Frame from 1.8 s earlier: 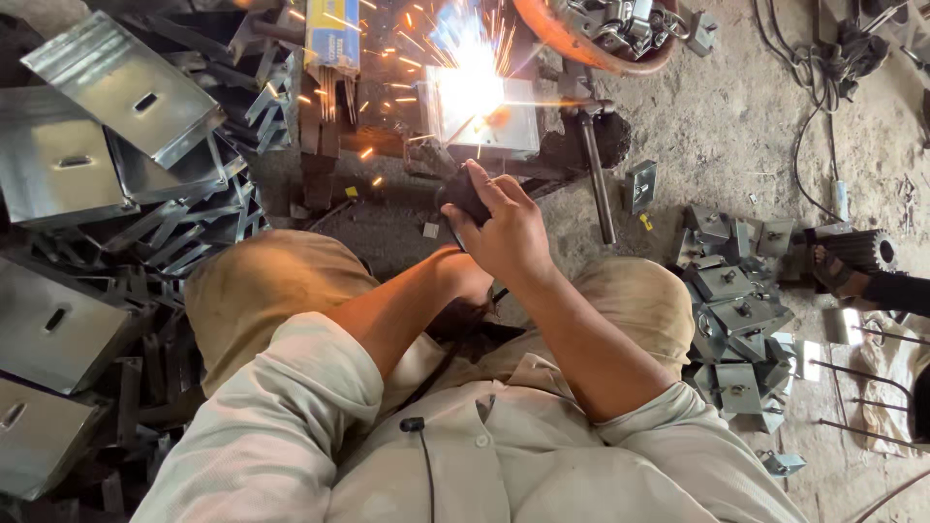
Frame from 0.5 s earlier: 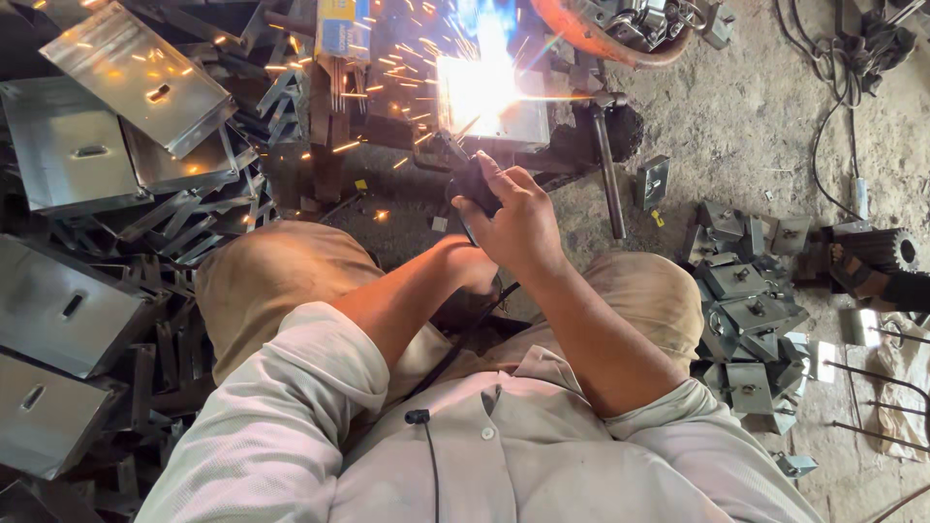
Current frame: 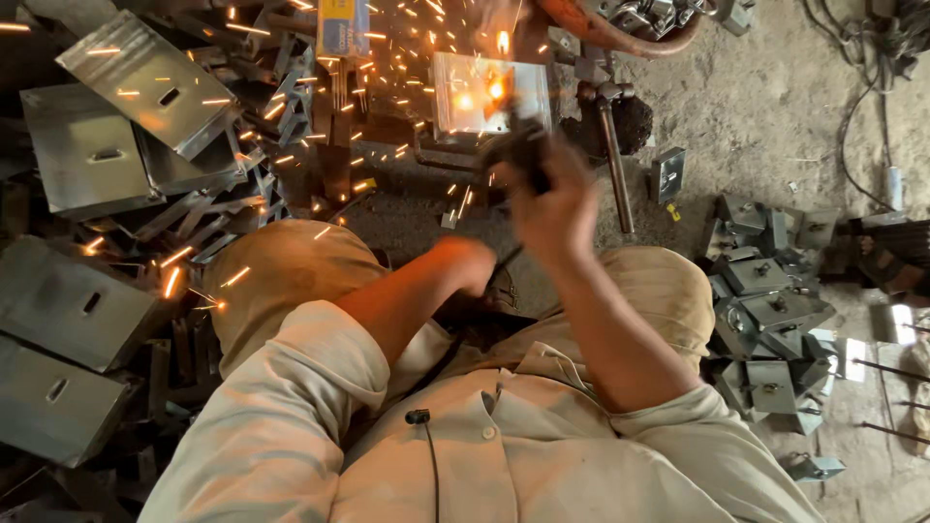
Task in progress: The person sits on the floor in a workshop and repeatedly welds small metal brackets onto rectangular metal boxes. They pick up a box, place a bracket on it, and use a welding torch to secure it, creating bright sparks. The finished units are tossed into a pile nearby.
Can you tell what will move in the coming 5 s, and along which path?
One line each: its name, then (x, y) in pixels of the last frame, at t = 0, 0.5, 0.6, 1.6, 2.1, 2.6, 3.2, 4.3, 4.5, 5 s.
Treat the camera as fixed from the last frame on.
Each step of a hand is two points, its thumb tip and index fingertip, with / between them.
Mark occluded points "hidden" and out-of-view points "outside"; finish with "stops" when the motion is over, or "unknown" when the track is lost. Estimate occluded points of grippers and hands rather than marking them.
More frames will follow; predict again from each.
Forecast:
metal box with welded bracket: (491, 96) (491, 96) (491, 96) outside hidden hidden hidden hidden hidden hidden
slotted metal box: (78, 305) (78, 305) (78, 305) (78, 305) (78, 305) (78, 305) (78, 305) (468, 145) (455, 140) (461, 158)
welding electrode holder with cable: (517, 151) (736, 293) (706, 318) hidden hidden hidden hidden hidden hidden hidden
thin dark metal strip: hidden hidden hidden hidden hidden hidden (510, 209) (524, 175) (512, 189) hidden
left hand: (483, 305)/(474, 282) (481, 165)/(466, 105) (449, 147)/(443, 43) (787, 321)/(833, 255) (436, 238)/(424, 196) (137, 256)/(82, 242) (26, 368)/outside (455, 207)/(456, 200) (457, 208)/(455, 194) (611, 62)/(592, 30)
right hand: (513, 157)/(524, 144) (775, 276)/(732, 275) (724, 309)/(704, 303) (627, 318)/(614, 341) (725, 271)/(706, 285) (596, 133)/(597, 151) (528, 150)/(530, 162) (537, 171)/(533, 179) (513, 190)/(513, 186) (522, 187)/(523, 176)

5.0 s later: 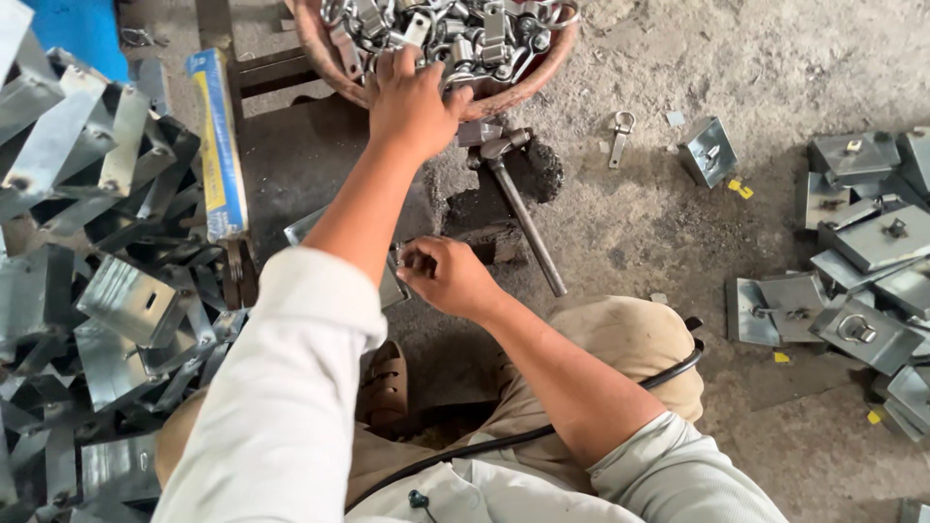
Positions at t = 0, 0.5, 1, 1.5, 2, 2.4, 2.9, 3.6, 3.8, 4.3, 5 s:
slotted metal box: (381, 269) (381, 269) (381, 269) (381, 269) (381, 269) (381, 269) (295, 228) (310, 208) stops
welding electrode holder with cable: hidden hidden hidden hidden hidden hidden hidden hidden hidden (754, 238) (472, 216)
ball-peen hammer: (519, 206) (519, 206) (519, 206) (475, 199) (443, 274) (386, 239) (491, 192) (493, 220) stops
metal bracket with ring: hidden (401, 121) (298, 246) (329, 231) (331, 229) (340, 229) (268, 186) (322, 196) (311, 189) (308, 191) (308, 197)
left hand: (466, 96)/(437, 73) (400, 118)/(405, 117) (296, 211)/(295, 216) (314, 202)/(310, 197) (317, 202)/(321, 201) (322, 208)/(310, 188) (286, 230)/(271, 233) (323, 191)/(312, 178) (310, 184)/(301, 177) (296, 186)/(294, 179) (297, 192)/(293, 187)
right hand: (402, 276)/(407, 260) (430, 229)/(459, 182) (476, 224)/(500, 181) (484, 235)/(495, 197) (424, 314)/(425, 277) (431, 282)/(436, 242) (524, 235)/(522, 200) (654, 264)/(675, 239) (705, 323)/(729, 328) (746, 286)/(766, 249) (439, 252)/(469, 224)

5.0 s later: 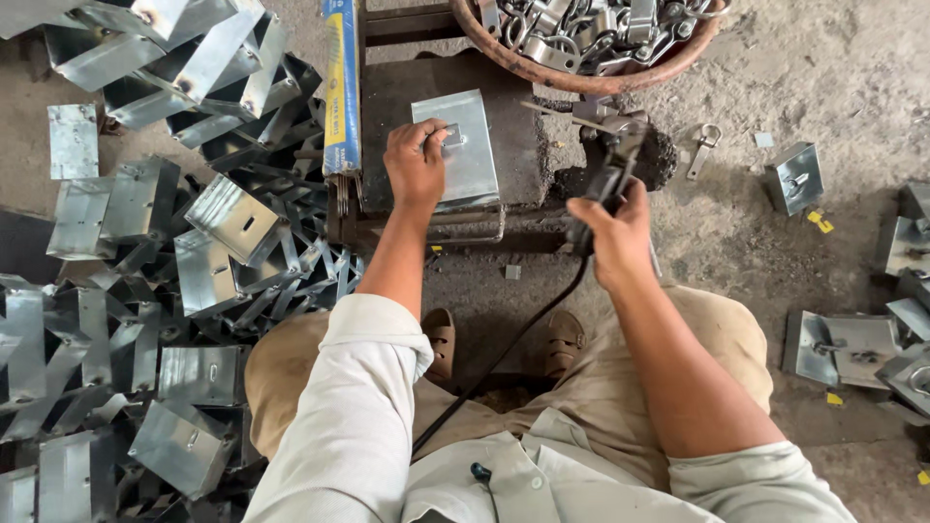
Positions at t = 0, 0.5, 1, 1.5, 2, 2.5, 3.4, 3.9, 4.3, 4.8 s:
slotted metal box: (456, 148) (456, 148) (456, 148) (456, 148) (456, 148) (456, 148) (456, 148) (456, 148) (420, 140) (436, 160)
welding electrode holder with cable: (613, 174) (559, 188) (554, 197) (544, 200) (544, 198) (546, 192) (551, 185) (575, 175) (591, 180) (607, 188)
metal bracket with ring: (453, 138) (451, 138) (451, 137) hidden hidden hidden hidden (444, 130) (409, 123) (430, 142)
left hand: (442, 132)/(441, 126) (437, 133)/(439, 130) (439, 131)/(438, 128) (433, 134)/(436, 128) (431, 134)/(434, 126) (429, 136)/(433, 125) (437, 118)/(433, 114) (454, 171)/(399, 152) (455, 177)/(374, 162) (379, 219)/(466, 201)
right hand: (576, 202)/(605, 182) (523, 210)/(557, 182) (521, 218)/(553, 198) (517, 219)/(544, 200) (518, 218)/(544, 198) (520, 216)/(543, 187) (522, 202)/(550, 182) (542, 185)/(571, 173) (557, 190)/(586, 177) (580, 190)/(606, 173)

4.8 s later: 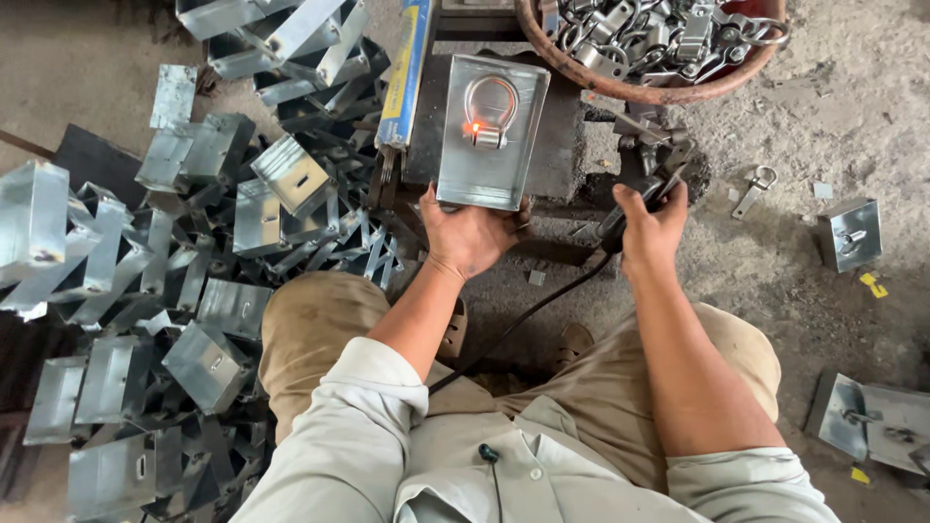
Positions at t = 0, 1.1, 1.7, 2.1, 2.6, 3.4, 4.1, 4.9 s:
slotted metal box: (491, 132) (500, 145) (501, 143) (504, 142) (507, 143) (490, 151) stops
welding electrode holder with cable: (648, 189) (580, 185) (578, 185) (580, 184) (584, 189) (584, 168) (498, 220) (507, 215)
left hand: (431, 178)/(511, 177) (447, 195)/(447, 116) (448, 193)/(448, 114) (449, 193)/(449, 115) (450, 192)/(451, 115) (494, 243)/(478, 213) (518, 322)/(515, 314) (528, 322)/(528, 303)
right hand: (622, 187)/(650, 175) (554, 198)/(586, 171) (553, 195)/(580, 173) (556, 196)/(582, 175) (566, 194)/(577, 185) (564, 188)/(592, 150) (496, 242)/(498, 199) (508, 239)/(509, 195)

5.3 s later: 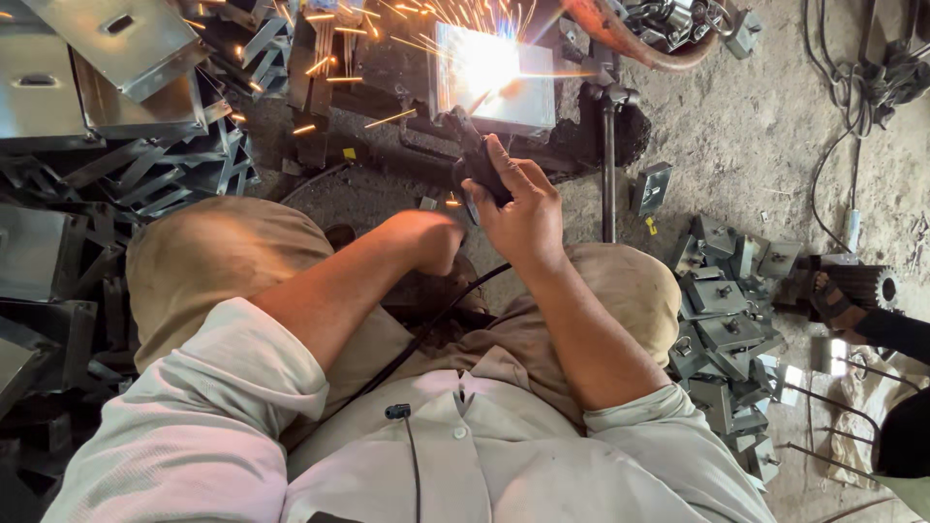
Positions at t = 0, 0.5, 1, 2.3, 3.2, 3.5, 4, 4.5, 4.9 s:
slotted metal box: (494, 78) (494, 78) (494, 78) (927, 309) hidden hidden hidden hidden hidden
slotted metal box: (116, 35) (116, 35) (116, 35) (116, 35) (116, 35) (116, 35) (116, 35) (324, 32) (476, 120)
welding electrode holder with cable: (478, 157) (483, 153) (708, 159) hidden hidden hidden hidden hidden hidden
thin dark metal strip: hidden hidden hidden hidden hidden (550, 165) (524, 187) (545, 177) (533, 149)
left hand: (445, 266)/(445, 251) (453, 282)/(436, 267) (411, 333)/(408, 313) (750, 235)/(835, 189) (292, 162)/(274, 122) (133, 160)/(83, 140) (216, 97)/(181, 62) outside (449, 182)/(452, 175)
right hand: (467, 185)/(491, 135) (470, 180)/(494, 129) (760, 159)/(702, 145) (644, 309)/(629, 332) (646, 218)/(647, 244) (587, 159)/(583, 174) (565, 165)/(564, 176) (592, 137)/(585, 149) (550, 149)/(545, 157)

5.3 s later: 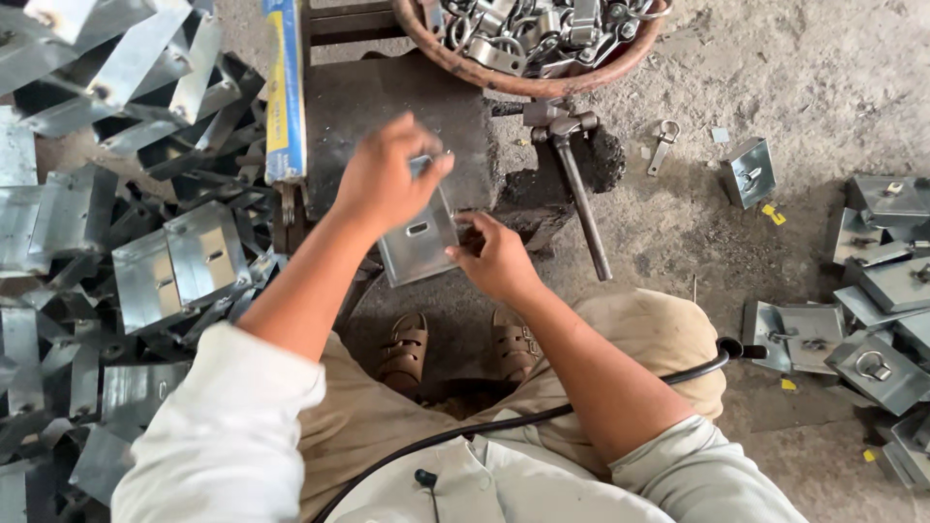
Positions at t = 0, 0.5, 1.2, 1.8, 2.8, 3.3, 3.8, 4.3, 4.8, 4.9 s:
slotted metal box: (417, 225) (417, 225) (417, 225) (417, 225) (417, 225) (417, 225) (422, 209) (391, 190) (398, 167) (398, 167)
ball-peen hammer: (577, 186) (577, 186) (577, 186) (569, 170) (485, 195) (456, 218) (526, 171) (572, 184) (569, 200) (569, 200)
metal bracket with ring: hidden hidden (432, 209) (411, 194) (413, 167) (416, 173) (417, 199) (369, 139) (392, 156) (398, 154)
left hand: (451, 164)/(435, 161) (470, 28)/(443, 26) (425, 171)/(430, 183) (399, 163)/(399, 161) (400, 145)/(401, 140) (400, 152)/(405, 154) (406, 175)/(392, 155) (372, 189)/(358, 196) (395, 172)/(386, 149) (401, 152)/(396, 139)
right hand: (450, 251)/(459, 218) (480, 218)/(490, 193) (458, 241)/(461, 232) (574, 209)/(589, 181) (512, 280)/(528, 237) (497, 255)/(508, 223) (542, 235)/(558, 205) (587, 234)/(596, 207) (620, 243)/(648, 215) (683, 265)/(720, 243)

